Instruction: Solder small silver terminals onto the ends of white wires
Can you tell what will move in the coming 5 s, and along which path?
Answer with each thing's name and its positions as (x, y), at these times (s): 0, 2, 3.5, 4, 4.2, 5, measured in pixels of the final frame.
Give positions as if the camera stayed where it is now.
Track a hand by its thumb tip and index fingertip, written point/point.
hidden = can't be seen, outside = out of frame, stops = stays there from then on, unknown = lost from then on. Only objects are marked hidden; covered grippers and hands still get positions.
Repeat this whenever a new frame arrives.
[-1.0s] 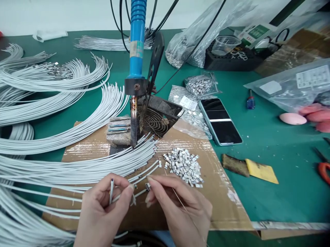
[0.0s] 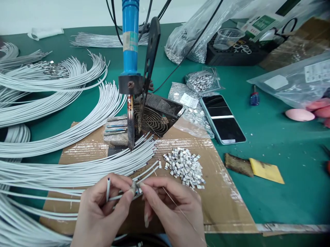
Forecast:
thin solder wire: (179, 209) (166, 195) (161, 180) stops
white wire: (72, 200) (73, 198) (72, 185) stops
white wire: (108, 191) (106, 169) (105, 155) stops
small silver terminal: (138, 190) (133, 169) (134, 152) stops
left hand: (133, 188)/(131, 199) (128, 169)/(125, 174) (129, 150)/(127, 154) stops
right hand: (138, 182)/(139, 191) (140, 184)/(147, 199) (144, 160)/(146, 172) stops

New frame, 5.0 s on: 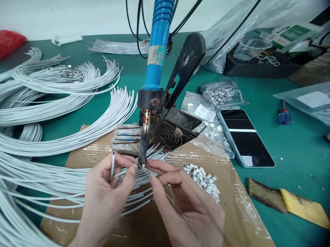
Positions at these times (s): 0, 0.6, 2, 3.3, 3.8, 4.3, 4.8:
thin solder wire: (174, 206) (176, 207) (177, 211) (184, 224) (200, 233) (214, 241) outside
white wire: (77, 195) (77, 195) (77, 196) (77, 203) (73, 236) stops
white wire: (112, 167) (113, 167) (113, 169) (114, 178) (117, 191) (121, 206) (125, 222)
small silver terminal: (143, 165) (143, 166) (143, 167) (144, 175) (155, 204) stops
small silver terminal: hidden hidden hidden (180, 186) (180, 186) (171, 198) (174, 204)
left hand: (138, 165)/(136, 170) (138, 167)/(136, 172) (136, 168)/(135, 175) (140, 179)/(138, 184) unknown
right hand: (154, 175)/(155, 192) (154, 175)/(154, 191) (151, 175)/(151, 186) (194, 174)/(187, 181) (185, 189)/(180, 187) (175, 197)/(176, 201) (175, 204)/(175, 205)

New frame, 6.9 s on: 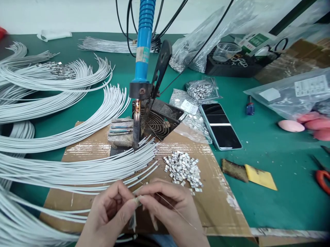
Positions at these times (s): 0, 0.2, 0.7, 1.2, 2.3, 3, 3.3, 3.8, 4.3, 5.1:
thin solder wire: (174, 210) (174, 210) (174, 212) (177, 209) hidden (176, 206) (177, 199) (181, 203) (182, 202) (158, 177)
white wire: (121, 207) (121, 209) (121, 204) (121, 207) (119, 199) (118, 194) (118, 195) (119, 194) (120, 192) (117, 180)
small silver terminal: (138, 198) (139, 199) (138, 194) (144, 206) (137, 189) (141, 185) (144, 182) (141, 187) (140, 186) (138, 170)
left hand: (142, 193)/(131, 211) (145, 195)/(132, 214) (142, 190)/(130, 208) (144, 197)/(131, 209) (139, 183)/(132, 193) (133, 180)/(131, 186) (140, 187)/(132, 190) (143, 187)/(135, 193) (142, 186)/(135, 193) (135, 171)/(131, 176)
right hand: (137, 196)/(136, 199) (144, 188)/(147, 203) (140, 195)/(133, 193) (142, 196)/(137, 201) (140, 192)/(135, 195) (143, 185)/(138, 184) (146, 180)/(142, 178) (144, 181)/(137, 176) (144, 181)/(137, 175) (166, 170)/(163, 188)

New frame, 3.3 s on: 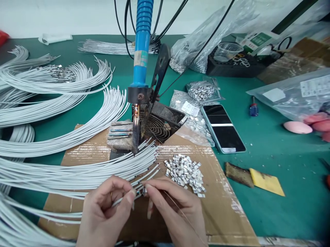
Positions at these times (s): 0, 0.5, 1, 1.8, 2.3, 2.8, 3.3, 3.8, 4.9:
thin solder wire: (178, 207) (183, 213) (183, 211) (159, 183) (165, 190) (165, 191) (166, 187) stops
white wire: (117, 202) (118, 201) (118, 200) (116, 185) (115, 179) (114, 176) (115, 170) stops
small silver terminal: (144, 189) (141, 193) (140, 192) (138, 175) (136, 166) (136, 162) (136, 157) stops
left hand: (140, 194)/(132, 196) (142, 194)/(134, 200) (142, 192)/(135, 200) (135, 176)/(130, 182) (132, 169)/(129, 174) (131, 165)/(129, 171) (132, 161)/(131, 164) (131, 158)/(130, 162) (130, 158)/(130, 162)
right hand: (145, 186)/(141, 184) (143, 187)/(137, 183) (143, 187)/(137, 181) (167, 176)/(164, 195) (150, 175)/(151, 190) (149, 170)/(150, 184) (149, 165)/(151, 178) stops

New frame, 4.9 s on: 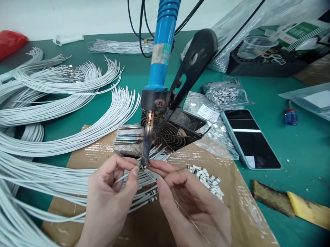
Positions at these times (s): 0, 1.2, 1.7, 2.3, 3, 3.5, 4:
right hand: (159, 177)/(159, 196) (156, 176)/(160, 195) (157, 175)/(158, 191) (156, 177)/(157, 191) (154, 176)/(156, 190) stops

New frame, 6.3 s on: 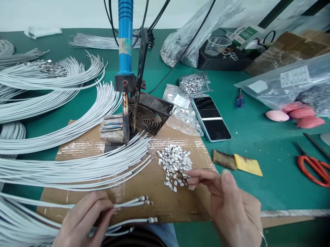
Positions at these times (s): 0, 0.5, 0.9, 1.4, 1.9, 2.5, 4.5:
thin solder wire: (219, 187) (235, 211) (208, 212) (210, 214) (206, 209) (180, 210) (180, 205)
white wire: (116, 185) (112, 194) (116, 195) (122, 197) (124, 202) (124, 206) hidden
small silver terminal: hidden hidden hidden (176, 188) (171, 196) (142, 197) (144, 186)
left hand: (109, 208)/(113, 208) (92, 203)/(97, 195) unknown
right hand: (224, 171)/(191, 176) (200, 171)/(188, 179) (177, 189)/(177, 187) (179, 188)/(175, 188) (165, 192)/(169, 193) (142, 196)/(136, 192) (148, 186)/(145, 186)

